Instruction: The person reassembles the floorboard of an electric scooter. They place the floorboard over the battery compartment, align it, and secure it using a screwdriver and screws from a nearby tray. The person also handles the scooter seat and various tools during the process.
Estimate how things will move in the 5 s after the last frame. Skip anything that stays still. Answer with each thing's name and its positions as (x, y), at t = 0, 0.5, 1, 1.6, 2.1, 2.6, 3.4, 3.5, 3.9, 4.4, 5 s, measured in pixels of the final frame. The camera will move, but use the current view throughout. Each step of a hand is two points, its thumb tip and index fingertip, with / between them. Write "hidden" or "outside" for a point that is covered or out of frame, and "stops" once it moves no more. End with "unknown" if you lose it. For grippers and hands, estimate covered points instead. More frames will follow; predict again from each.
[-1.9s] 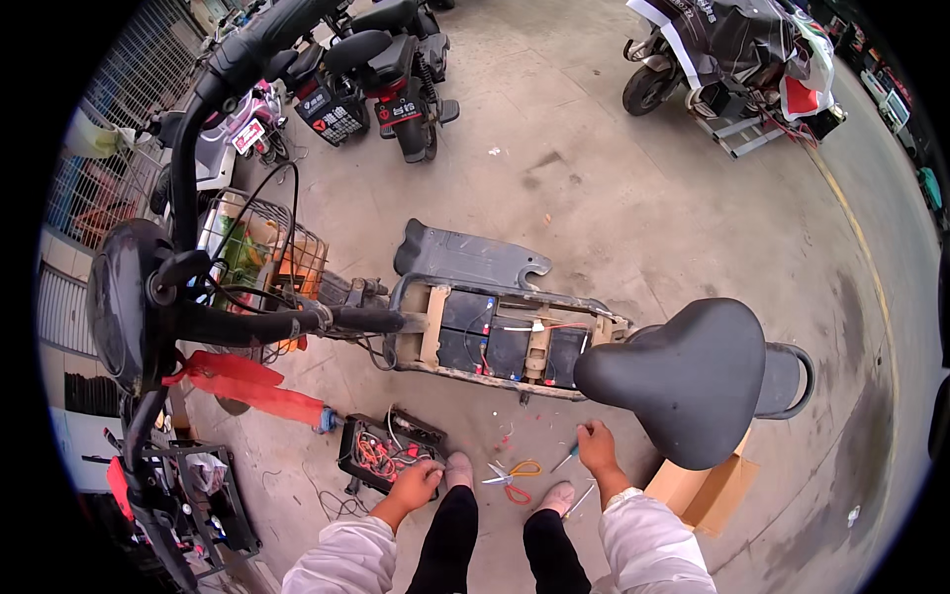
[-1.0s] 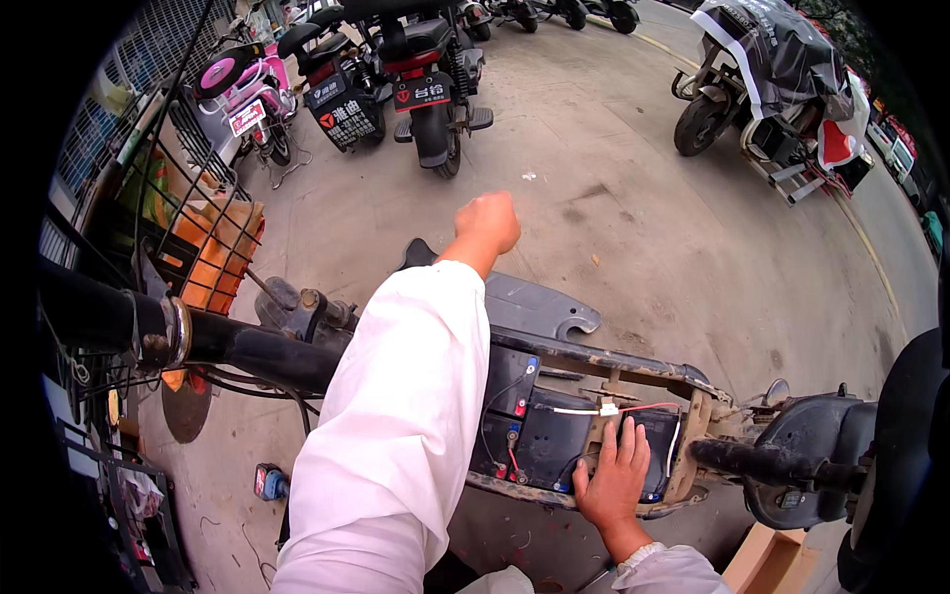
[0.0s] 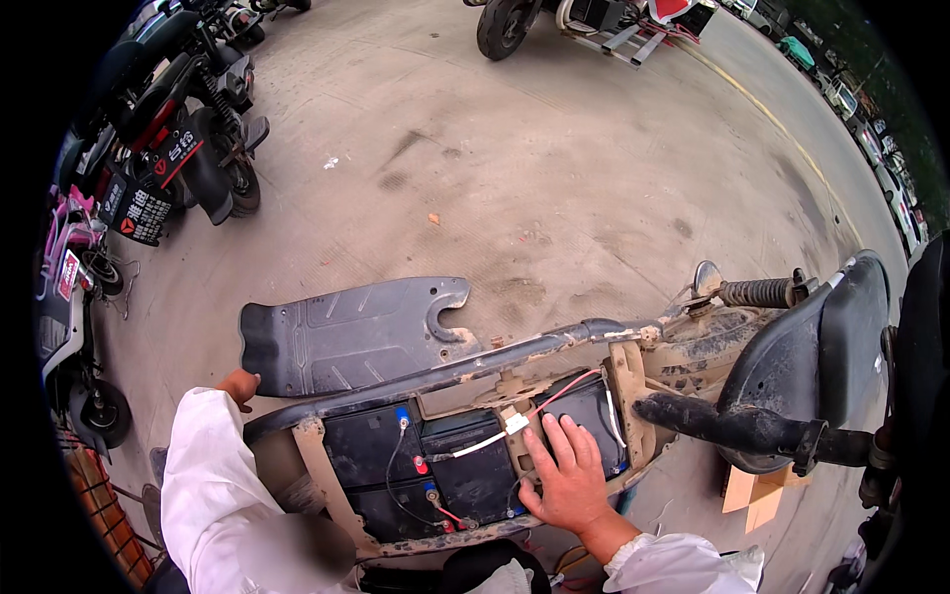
gray plastic scooter floorboard: (353, 336) (359, 339) (390, 339) (343, 285) outside hidden outside outside (488, 557) (469, 481) (473, 511)
left hand: (256, 373)/(253, 381) (257, 370)/(241, 362) (262, 324)/(259, 331) (167, 196)/(165, 223) unknown
right hand: (528, 480)/(528, 433) (526, 483)/(526, 436) (527, 483)/(528, 438) (516, 470)/(521, 425) (550, 462)/(525, 414) (599, 468)/(564, 454) (652, 442)/(645, 441) (643, 437)/(637, 436) (655, 424)/(651, 423) (666, 419)/(656, 408) (669, 428)/(660, 426)

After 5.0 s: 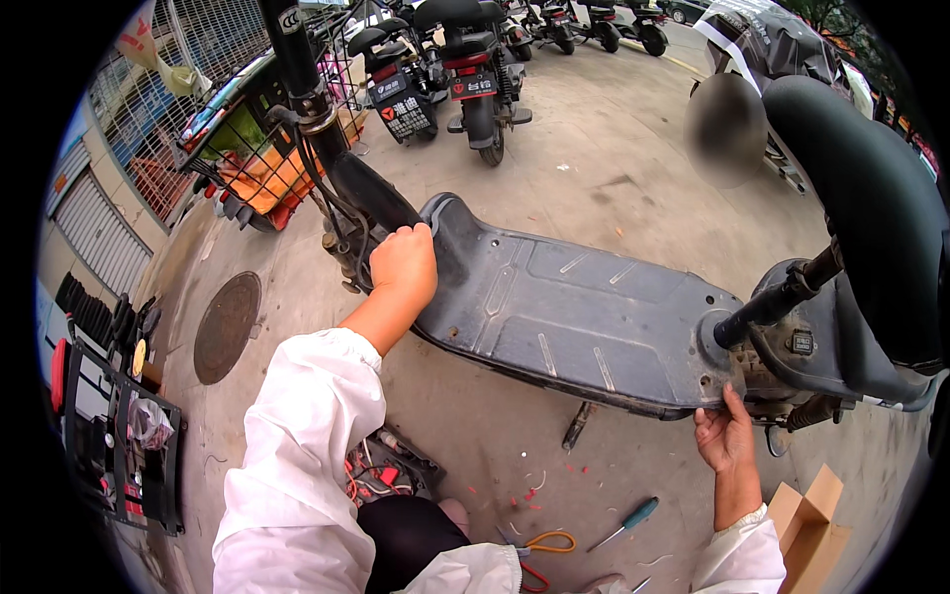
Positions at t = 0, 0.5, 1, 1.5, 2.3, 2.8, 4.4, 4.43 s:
left hand: (416, 254)/(418, 244) (425, 259)/(423, 239) (560, 402)/(594, 338) (605, 425)/(647, 361) (650, 414)/(686, 363) (672, 390)/(698, 376) (647, 398)/(670, 377) (646, 400)/(669, 377)
right hand: (726, 385)/(720, 387) (709, 400)/(725, 419) (707, 408)/(740, 383) (697, 413)/(730, 372) (694, 408)/(717, 386) (692, 402)/(704, 383) (711, 388)/(706, 385) (711, 387)/(706, 387)

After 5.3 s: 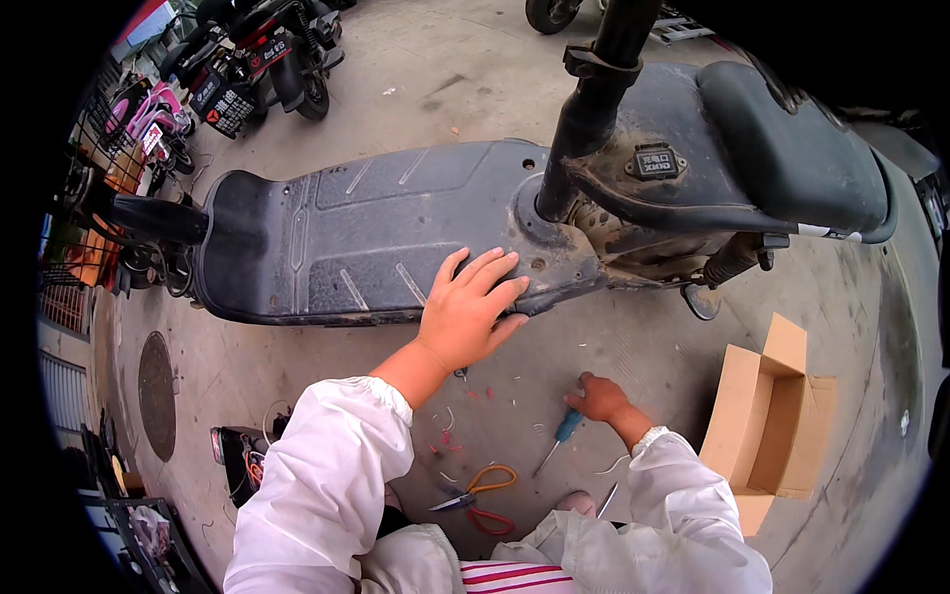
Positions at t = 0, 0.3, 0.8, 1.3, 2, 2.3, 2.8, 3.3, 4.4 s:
black tray of red and white wires: (249, 468) (249, 468) (249, 468) (249, 468) (249, 468) (249, 468) (276, 480) (273, 467) (220, 377)
left hand: (518, 323)/(524, 283) (530, 322)/(536, 268) (529, 326)/(529, 283) (465, 341)/(472, 308) (280, 398)/(281, 386) (237, 414)/(238, 407) (271, 512)/(267, 522) (300, 521)/(301, 506) (227, 409)/(234, 404)
right hand: (568, 395)/(584, 381) (574, 328)/(606, 295) (563, 306)/(595, 251) (601, 260)/(599, 279) (608, 256)/(611, 237) (582, 270)/(601, 224) (361, 491)/(378, 486) (327, 429)/(342, 399) (382, 480)/(381, 470)

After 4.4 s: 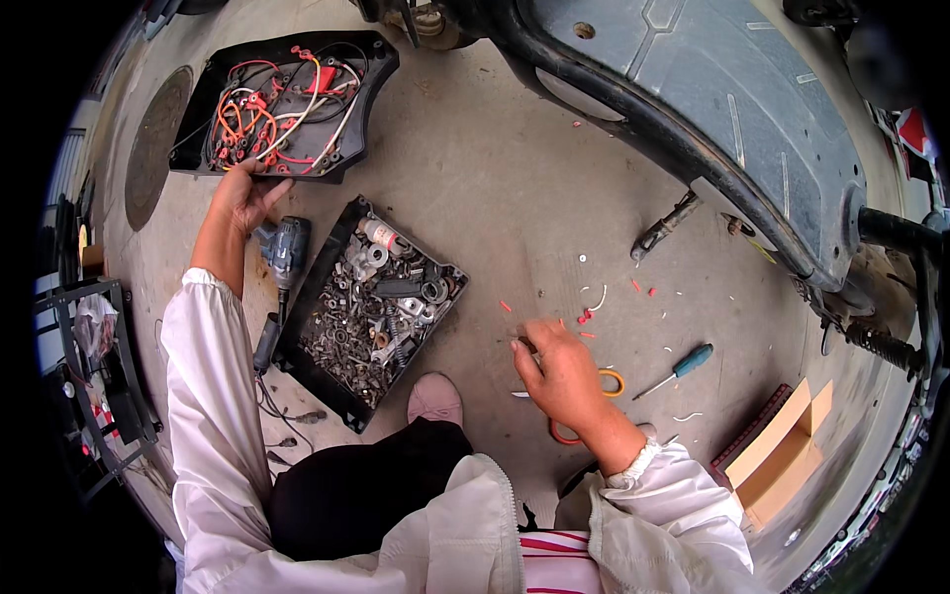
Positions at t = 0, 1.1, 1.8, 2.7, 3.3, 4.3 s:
black tray of red and white wires: (285, 108) (318, 126) stops
small metal screw: (512, 339) (550, 287) (579, 253) (468, 328) (482, 291) hidden
left hand: (265, 162)/(278, 157) (291, 255)/(294, 244) (300, 268)/(302, 256) (469, 318)/(478, 318) (476, 289)/(479, 286) (360, 355)/(360, 354)
right hand: (521, 352)/(523, 338) (542, 291)/(551, 284) (579, 253)/(581, 247) (476, 330)/(470, 311) (536, 378)/(544, 354) (594, 412)/(588, 384)

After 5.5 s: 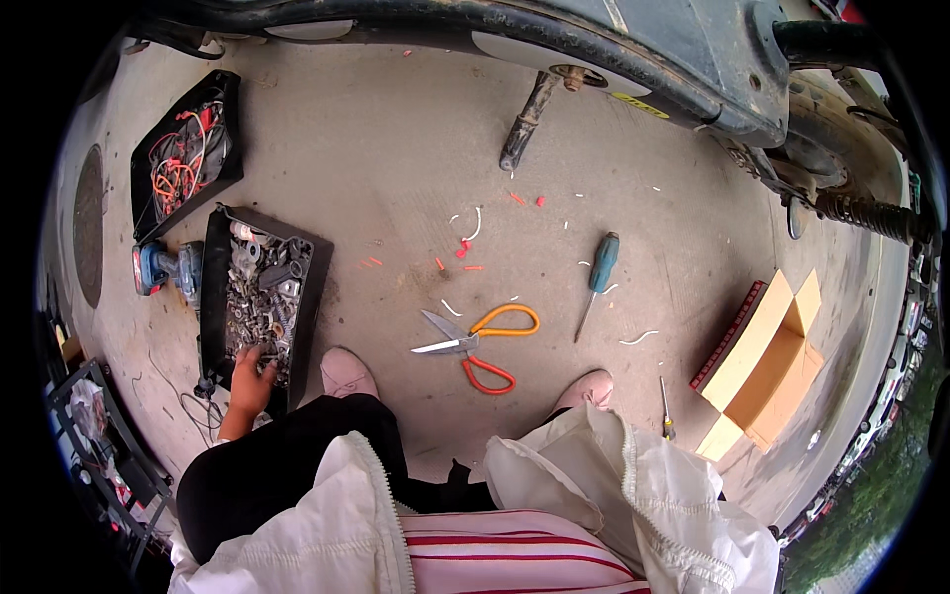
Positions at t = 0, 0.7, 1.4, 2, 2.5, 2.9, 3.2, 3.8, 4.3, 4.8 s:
long screwdriver with yellow and gray handle: (667, 416) (667, 416) (667, 416) (680, 305) (602, 283) (638, 289) (624, 285) (599, 295) (591, 295) (539, 315)
left hand: (273, 365)/(265, 345) (239, 344)/(242, 336) (218, 358)/(218, 344) (276, 317)/(263, 298) (257, 301)/(243, 271) (258, 329)/(254, 321) (258, 341)/(255, 333) (259, 338)/(249, 330) (267, 329)/(259, 327) (255, 284)/(251, 283)
right hand: (580, 453)/(587, 447) (580, 441)/(581, 439) (654, 414)/(657, 403) (651, 401)/(659, 348) (585, 366)/(588, 322) (615, 376)/(622, 323) (606, 381)/(611, 323) (585, 391)/(590, 339) (574, 389)/(583, 335) (519, 410)/(523, 371)

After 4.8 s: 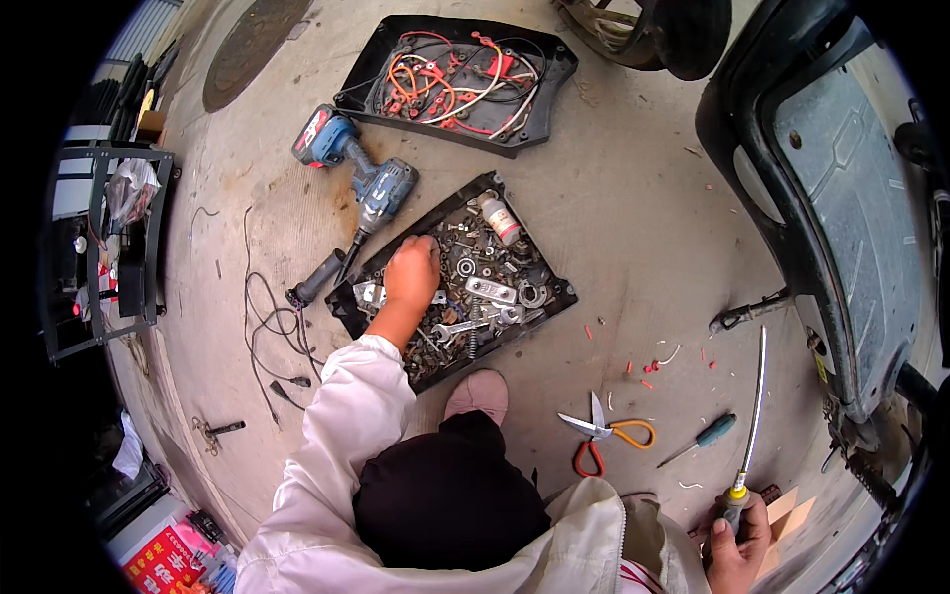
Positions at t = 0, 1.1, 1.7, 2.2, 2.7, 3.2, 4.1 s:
long screwdriver with yellow and gray handle: (742, 472) (813, 492) (808, 502) (847, 507) (914, 415) (920, 403) (903, 444)
left hand: (432, 254)/(428, 250) (853, 433)/(858, 429) (847, 437)/(849, 430) (846, 429)/(852, 421) (865, 398)/(869, 395) (860, 393)/(863, 388) (843, 398)/(858, 400)
right hand: (705, 517)/(714, 497) (832, 570)/(841, 550) (828, 577)/(839, 556) unknown

